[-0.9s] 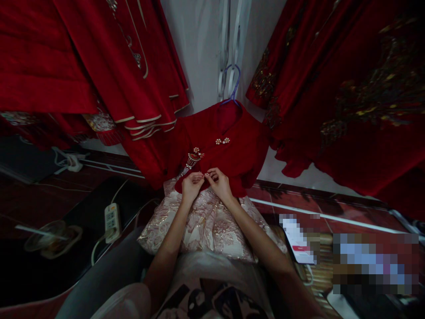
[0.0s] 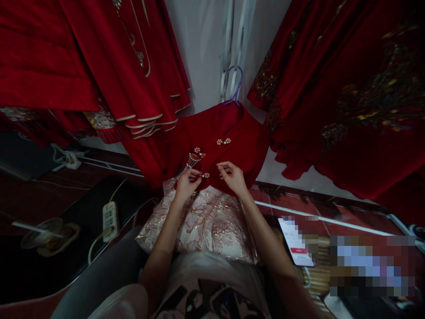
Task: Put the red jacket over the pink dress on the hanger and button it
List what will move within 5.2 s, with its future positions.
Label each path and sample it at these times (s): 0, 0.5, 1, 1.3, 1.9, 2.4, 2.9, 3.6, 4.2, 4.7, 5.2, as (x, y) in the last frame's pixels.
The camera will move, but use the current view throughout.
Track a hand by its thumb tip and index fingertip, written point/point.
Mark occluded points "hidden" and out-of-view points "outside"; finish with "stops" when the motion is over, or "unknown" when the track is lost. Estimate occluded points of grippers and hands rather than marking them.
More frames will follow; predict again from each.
red jacket: (220, 153) (220, 153) (220, 152) (220, 152) (221, 152) (223, 153) (226, 153) (225, 134) (224, 136) (223, 150) (183, 165)
pink brocade dress: (209, 222) (209, 222) (209, 222) (209, 222) (209, 222) (209, 222) (209, 222) (209, 222) (209, 222) (209, 222) (219, 203)
left hand: (200, 178)/(200, 174) (205, 177)/(202, 176) (205, 177)/(202, 177) (213, 184)/(212, 182) (201, 155)/(203, 154) (213, 150)/(214, 154) (230, 146)/(229, 144) (205, 127)/(200, 109) (183, 121)/(181, 123) (178, 149)/(182, 141) (195, 122)/(194, 122)
right hand: (219, 167)/(217, 166) (219, 168)/(216, 167) (208, 178)/(208, 174) (207, 176)/(210, 174) (216, 176)/(221, 175) (216, 184)/(224, 181) (227, 192)/(232, 187) (227, 127)/(242, 125) (262, 122)/(263, 131) (266, 127)/(270, 144) (272, 126)/(268, 128)

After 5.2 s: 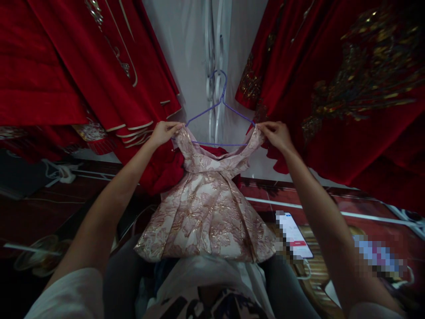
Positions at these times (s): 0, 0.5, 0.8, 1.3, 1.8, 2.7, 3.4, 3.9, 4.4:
left hand: (184, 126)/(184, 126) (184, 157)/(184, 161) (221, 153)/(220, 155) (220, 162)/(219, 163) (219, 161)/(218, 162) (221, 156)/(221, 158) (167, 138)/(170, 140) (177, 123)/(179, 125) (181, 160)/(180, 156)
right hand: (258, 125)/(255, 127) (255, 155)/(256, 159) (253, 134)/(251, 136) (278, 141)/(275, 143) (281, 142)/(277, 144) (248, 121)/(245, 123) (252, 119)/(250, 123) stops

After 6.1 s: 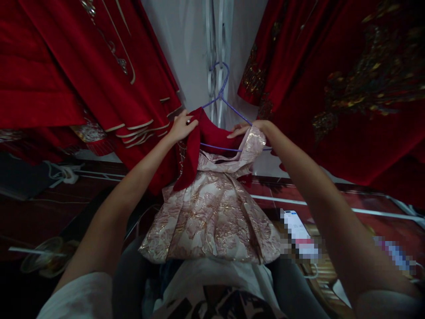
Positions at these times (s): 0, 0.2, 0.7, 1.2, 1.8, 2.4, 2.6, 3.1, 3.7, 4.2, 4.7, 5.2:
red jacket: (207, 137) (211, 134) (214, 134) (217, 132) (216, 134) (215, 147) stops
left hand: (197, 122)/(195, 125) (196, 121)/(195, 124) (202, 124)/(200, 125) (197, 127)/(194, 126) (199, 132)/(197, 127) (213, 149)/(211, 141) (213, 148)/(210, 145) (214, 149)/(214, 147) (218, 150)/(218, 150) (218, 149)/(220, 148) (215, 164)/(217, 164) (215, 168)/(214, 166)
right hand: (231, 134)/(234, 130) (243, 126)/(242, 117) (278, 131)/(280, 121) (251, 123)/(256, 120) (252, 111)/(254, 123) (224, 133)/(220, 135) (220, 145)/(220, 138) (219, 145)/(218, 140) (220, 146)/(218, 139) (220, 154)/(221, 135) (221, 163)/(222, 151) (216, 166)/(216, 158)

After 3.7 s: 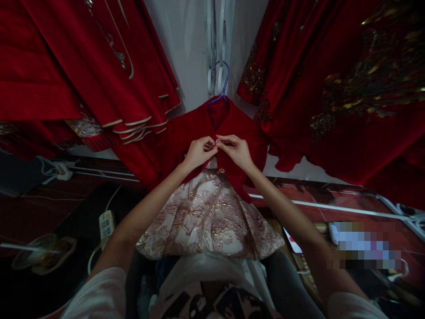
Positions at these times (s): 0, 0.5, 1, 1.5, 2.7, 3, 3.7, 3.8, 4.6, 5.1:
left hand: (217, 149)/(216, 148) (216, 147)/(219, 146) (213, 163)/(215, 163) (213, 166)/(212, 165) (193, 161)/(194, 158) (193, 159)/(190, 153) (195, 155)/(193, 152) (194, 155)/(193, 152) (196, 156)/(194, 151) (190, 172)/(190, 165)
right hand: (218, 145)/(217, 137) (219, 152)/(220, 133) (219, 161)/(220, 150) (214, 164)/(214, 156) (202, 163)/(206, 158) (201, 158)/(201, 156) (198, 152)/(196, 151) (198, 152)/(196, 151) (200, 153)/(199, 152) (221, 174)/(218, 170)

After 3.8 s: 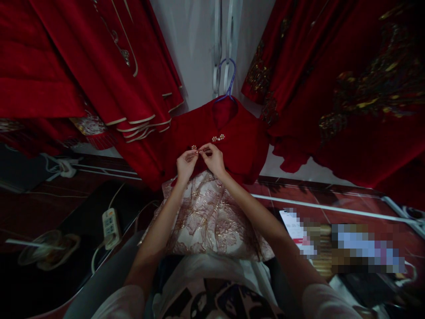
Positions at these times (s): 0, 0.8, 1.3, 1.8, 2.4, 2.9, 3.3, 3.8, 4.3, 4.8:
left hand: (198, 154)/(197, 151) (200, 155)/(197, 150) (193, 171)/(193, 165) (192, 172)/(191, 169) (209, 181)/(206, 176) (209, 180)/(207, 176) (210, 182)/(209, 179) (211, 181)/(206, 178) (211, 181)/(209, 178) (206, 172)/(204, 169)
right hand: (202, 151)/(200, 151) (204, 152)/(203, 151) (225, 174)/(222, 170) (218, 178)/(219, 175) (210, 179)/(211, 177) (211, 176)/(210, 175) (213, 175)/(211, 174) (228, 162)/(226, 162) (215, 180)/(215, 173) (219, 182)/(219, 179)

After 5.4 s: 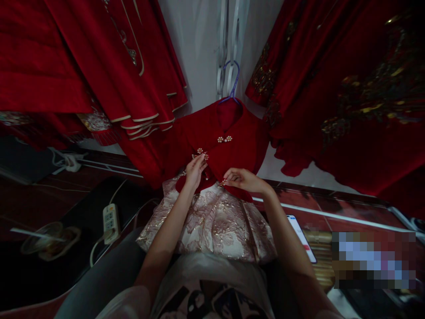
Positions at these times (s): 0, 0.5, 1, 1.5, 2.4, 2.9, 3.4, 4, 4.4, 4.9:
red jacket: (218, 151) (218, 151) (220, 151) (219, 151) (219, 137) (181, 159) stops
pink brocade dress: (209, 221) (209, 221) (209, 221) (209, 221) (209, 221) (214, 200) (213, 207) stops
left hand: (204, 156)/(205, 155) (221, 149)/(224, 143) (230, 144)/(231, 142) (212, 132)/(213, 115) unknown
right hand: (225, 183)/(224, 181) (226, 187)/(225, 184) (229, 186)/(228, 184) (221, 128)/(223, 127) (266, 116)/(266, 129) (267, 123)/(266, 125) (264, 153)/(265, 155) (286, 146)/(281, 147) (286, 140)/(284, 141) (263, 118)/(262, 115)

